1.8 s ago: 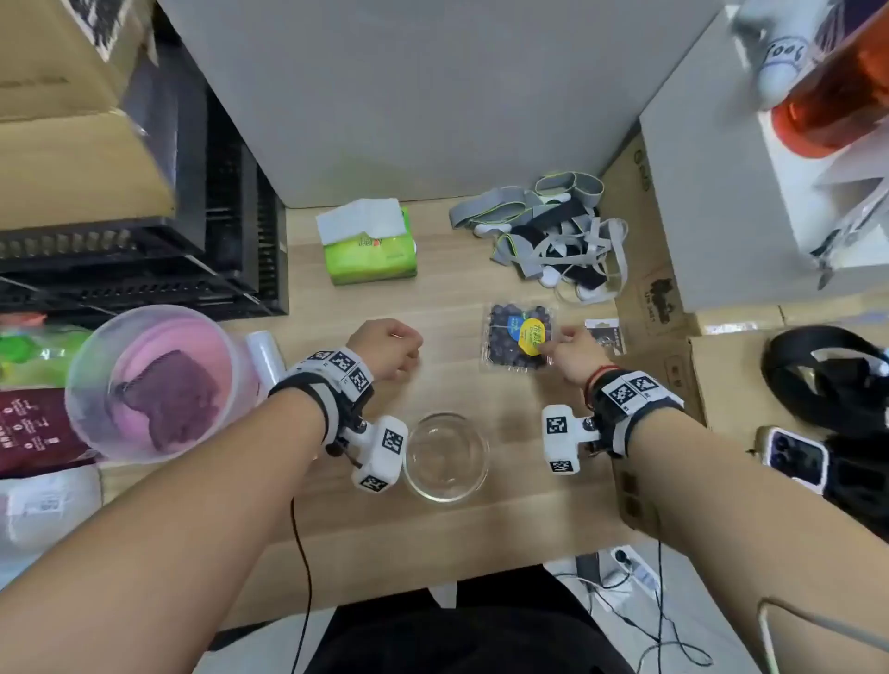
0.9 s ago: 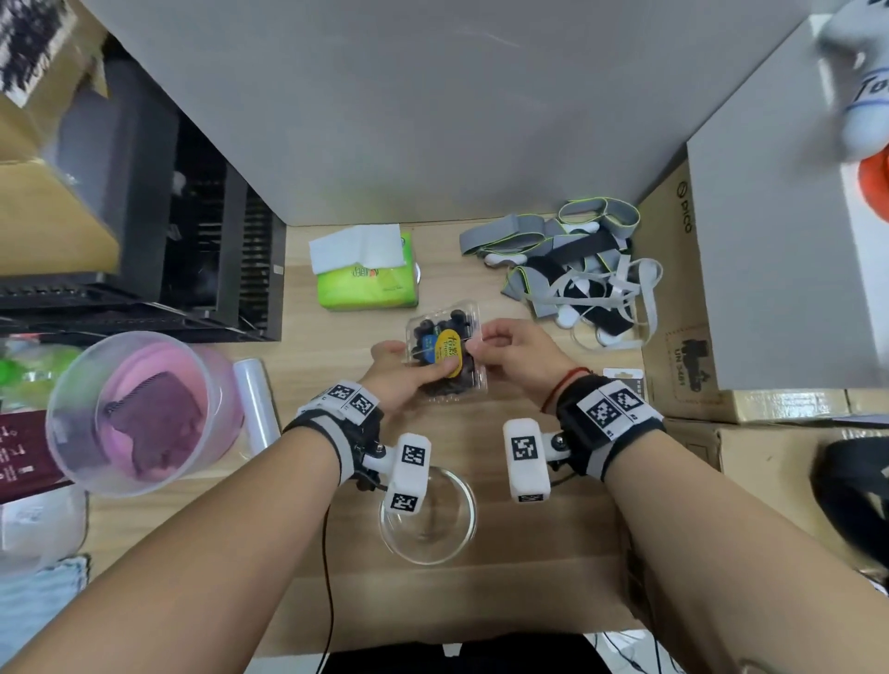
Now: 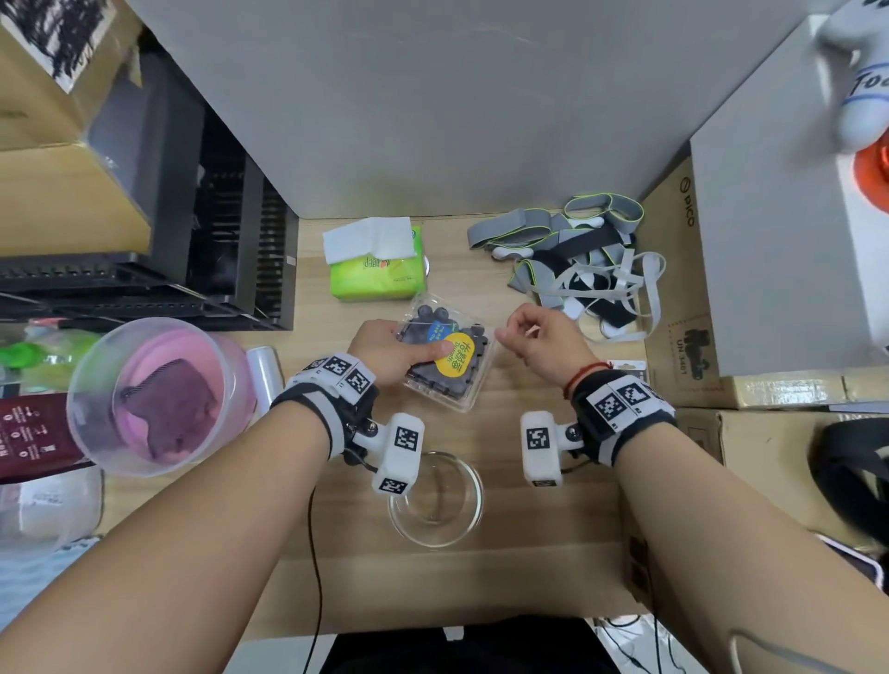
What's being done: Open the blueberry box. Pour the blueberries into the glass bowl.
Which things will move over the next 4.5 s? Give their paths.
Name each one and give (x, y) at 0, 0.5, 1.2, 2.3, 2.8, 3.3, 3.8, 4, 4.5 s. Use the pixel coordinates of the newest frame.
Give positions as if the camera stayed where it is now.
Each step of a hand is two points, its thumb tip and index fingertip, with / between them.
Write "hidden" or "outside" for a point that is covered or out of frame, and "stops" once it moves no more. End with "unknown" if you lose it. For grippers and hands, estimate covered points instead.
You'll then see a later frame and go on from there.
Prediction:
clear plastic blueberry box: (446, 354) (445, 371) (441, 384) (436, 356) (447, 372) (450, 369) (428, 361) (440, 361) (420, 365)
heap of blueberries: (443, 356) (442, 371) (437, 385) (437, 360) (448, 375) (450, 373) (426, 362) (435, 363) (411, 362)
left hand: (457, 343)/(424, 358) (443, 369)/(423, 371) (444, 394)/(434, 370) (410, 328)/(423, 308) (423, 360)/(437, 318) (433, 364)/(451, 318) (408, 335)/(415, 307) (420, 325)/(413, 320) (390, 342)/(386, 329)
right hand: (495, 330)/(511, 339) (487, 323)/(502, 329) (511, 333)/(519, 342) (401, 387)/(466, 295) (421, 400)/(468, 311) (426, 389)/(466, 307) (444, 342)/(465, 292) (472, 311)/(468, 325) (536, 427)/(558, 424)

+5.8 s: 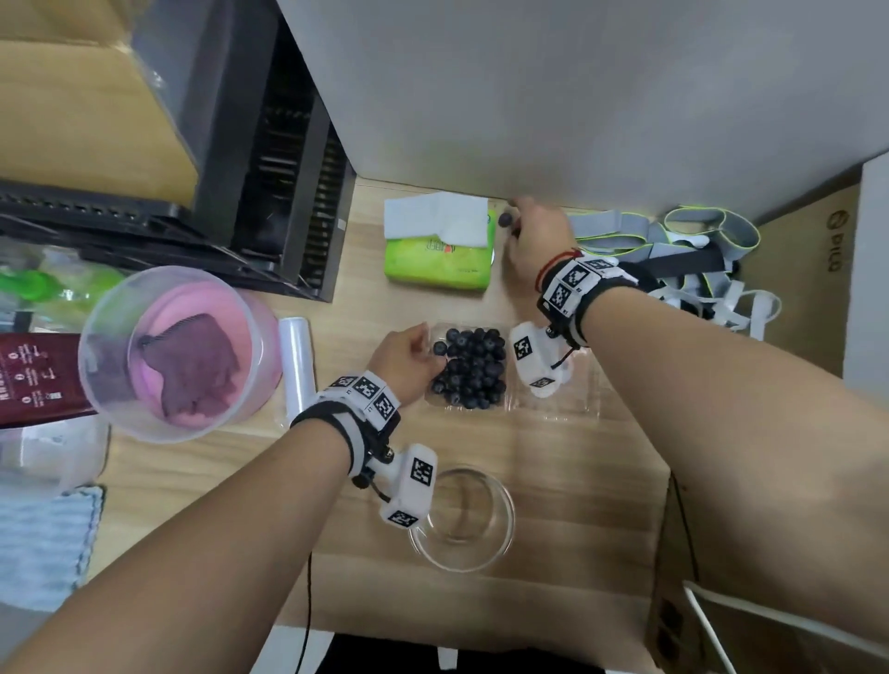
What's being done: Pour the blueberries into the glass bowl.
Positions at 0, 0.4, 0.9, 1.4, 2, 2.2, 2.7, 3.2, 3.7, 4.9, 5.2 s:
clear plastic blueberry box: (479, 370) (478, 367) (476, 370) (476, 370) (482, 362) (483, 362) (499, 348) (498, 413) (531, 445) (519, 428) (489, 433)
round glass bowl: (463, 520) (463, 520) (460, 513) (460, 445) (467, 439) (467, 439) (467, 439) (467, 439) (462, 429) (479, 417) (480, 413)
heap of blueberries: (469, 368) (467, 365) (465, 369) (465, 369) (472, 361) (475, 361) (492, 347) (488, 415) (520, 450) (501, 449) (487, 464)
single blueberry: (506, 218) (509, 262) (514, 328) (451, 462) hidden hidden hidden hidden hidden hidden hidden
left hand: (443, 359)/(441, 348) (442, 366)/(418, 335) (436, 500)/(431, 467) (429, 449)/(416, 438) (434, 360)/(433, 368) (448, 370)/(432, 361) (458, 370)/(460, 358) (458, 431)/(456, 414) (427, 479)/(409, 433) (461, 455)/(460, 410) (457, 455)/(454, 407)
right hand: (526, 231)/(513, 212) (508, 234)/(513, 223) (510, 336)/(507, 327) (466, 458)/(452, 453) (511, 388)/(516, 392) (519, 386)/(516, 390) (547, 379)/(540, 404) (516, 458)/(509, 436) (551, 484)/(542, 466) (544, 443)/(539, 432) (534, 433)/(524, 422)

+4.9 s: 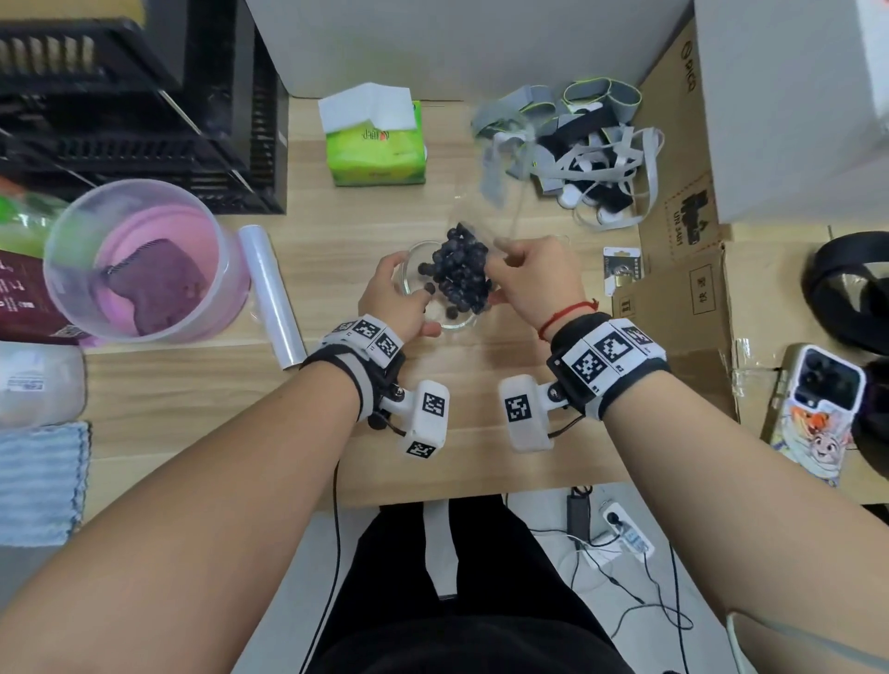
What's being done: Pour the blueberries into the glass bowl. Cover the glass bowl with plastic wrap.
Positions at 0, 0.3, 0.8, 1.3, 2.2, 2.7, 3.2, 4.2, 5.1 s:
clear plastic blueberry box: (469, 250) (444, 252) (462, 234) (447, 214) (423, 185) (518, 186) (520, 267) (495, 282) (496, 230)
round glass bowl: (440, 288) (441, 287) (439, 281) (436, 279) (436, 275) (430, 283) (413, 295) hidden (421, 306)
heap of blueberries: (458, 271) (447, 278) (440, 270) (438, 273) (435, 275) (430, 283) (416, 296) hidden (420, 305)
left hand: (427, 297)/(418, 255) (424, 298)/(414, 261) (419, 296)/(405, 254) (418, 300)/(403, 255) (424, 299)/(401, 258) (416, 311)/(395, 263) (398, 293)/(370, 271) (480, 235)/(479, 214) (481, 260)/(468, 258)
right hand: (493, 257)/(489, 260) (481, 240)/(473, 244) (486, 216)/(500, 258) (472, 225)/(461, 236) (477, 213)/(463, 213) (541, 201)/(529, 194) (570, 273)/(560, 250) (528, 254)/(519, 235) (534, 247)/(528, 257)

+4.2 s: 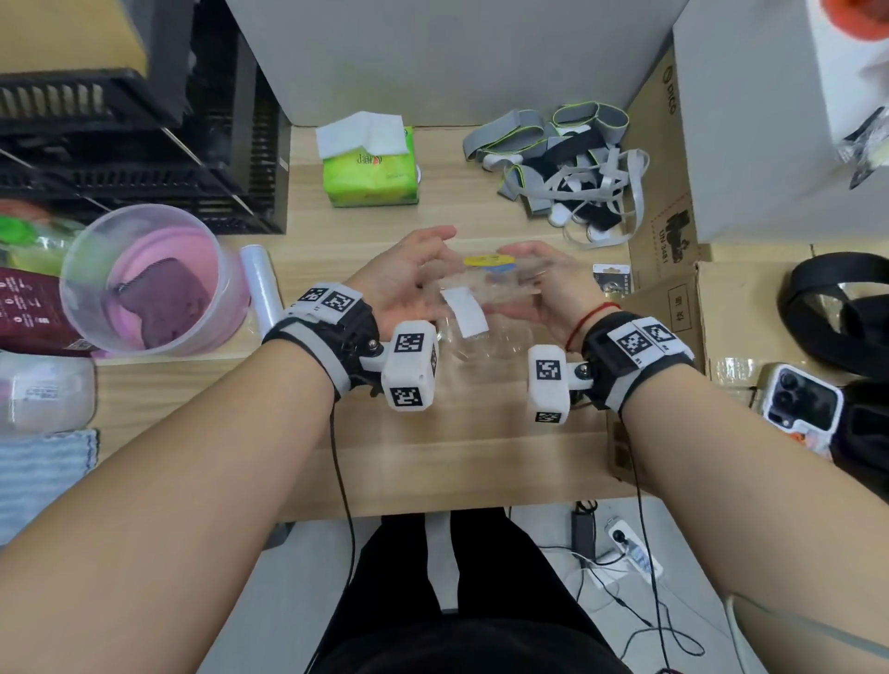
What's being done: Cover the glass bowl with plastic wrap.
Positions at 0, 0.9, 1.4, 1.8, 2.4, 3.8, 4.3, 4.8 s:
clear plastic blueberry box: (481, 299) (487, 247) (559, 274) (551, 269) stops
roll of plastic wrap: (261, 292) (261, 292) (261, 292) (247, 296) (275, 228) (396, 181) (394, 187) (389, 196)
sheet of clear plastic wrap: hidden hidden hidden hidden hidden (361, 212) (358, 208) (369, 232)
left hand: (457, 257)/(459, 236) (464, 279)/(452, 276) (350, 305)/(328, 298) (303, 333)/(264, 334) (320, 263)/(312, 266) (374, 252)/(373, 227) (354, 242)/(357, 203) (366, 205)/(378, 216)
right hand: (508, 274)/(499, 255) (515, 267)/(511, 275) (550, 297)/(599, 272) (445, 264)/(456, 246) (307, 239)/(320, 263) (390, 191)/(404, 190) (381, 191)/(400, 195) (379, 198)/(389, 203)

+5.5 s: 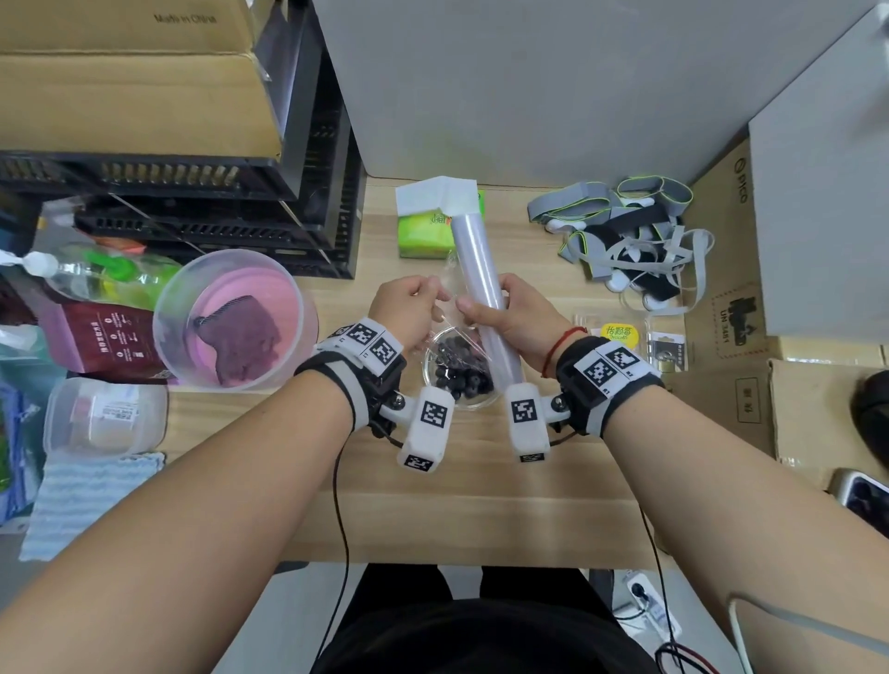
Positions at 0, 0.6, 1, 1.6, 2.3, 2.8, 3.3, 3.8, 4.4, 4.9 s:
round glass bowl: (463, 366) (463, 366) (463, 366) (463, 366) (463, 366) (471, 362) (469, 361) (444, 353) (410, 351) (419, 344)
roll of plastic wrap: (486, 300) (527, 329) (536, 360) (532, 366) (532, 364) (534, 365) (543, 359) (531, 352) (517, 346) (511, 357)
sheet of clear plastic wrap: (451, 322) (459, 329) (461, 365) (455, 364) (449, 363) (466, 363) (481, 367) (475, 359) (458, 352) (465, 364)
left hand: (432, 279)/(447, 297) (393, 318)/(407, 337) (383, 354)/(399, 368) (389, 343)/(387, 350) (377, 342)/(385, 351) (498, 388)/(469, 309) (476, 419)/(479, 327) (489, 413)/(470, 321) (431, 401)/(436, 322) (465, 308)/(445, 308)
right hand: (458, 304)/(477, 293) (489, 332)/(502, 341) (503, 351)/(515, 378) (504, 360)/(517, 379) (505, 359)/(516, 376) (506, 360)/(519, 374) (526, 360)/(545, 371) (514, 363)/(547, 363) (502, 358)/(534, 361) (481, 315)/(486, 283)

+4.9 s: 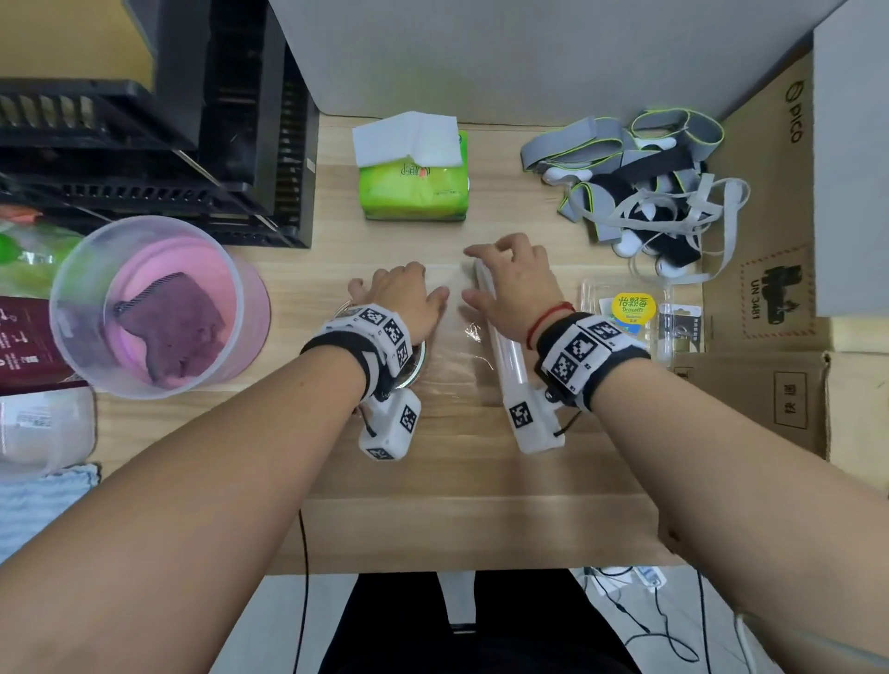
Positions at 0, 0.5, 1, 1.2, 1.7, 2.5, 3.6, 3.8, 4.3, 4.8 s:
roll of plastic wrap: (501, 341) (496, 338) (494, 338) (505, 336) (493, 337) (539, 325) (568, 319) (561, 327) (600, 317) (592, 313)
sheet of clear plastic wrap: (447, 350) (448, 346) (445, 351) (445, 352) (443, 357) (466, 343) (474, 358) (475, 374) (486, 365) (489, 383)
left hand: (445, 284)/(423, 282) (448, 270)/(449, 280) (439, 286)/(447, 293) (435, 287)/(445, 295) (444, 287)/(444, 304) (432, 288)/(440, 299) (479, 301)/(464, 330) (506, 349)/(479, 355) (490, 347)/(477, 362) (532, 356)/(500, 369)
right hand: (465, 291)/(471, 251) (452, 277)/(462, 278) (463, 278)/(468, 287) (470, 275)/(472, 283) (476, 298)/(487, 257) (539, 267)/(540, 256) (572, 269)/(575, 249) (563, 277)/(567, 260) (621, 270)/(623, 250) (594, 264)/(598, 242)

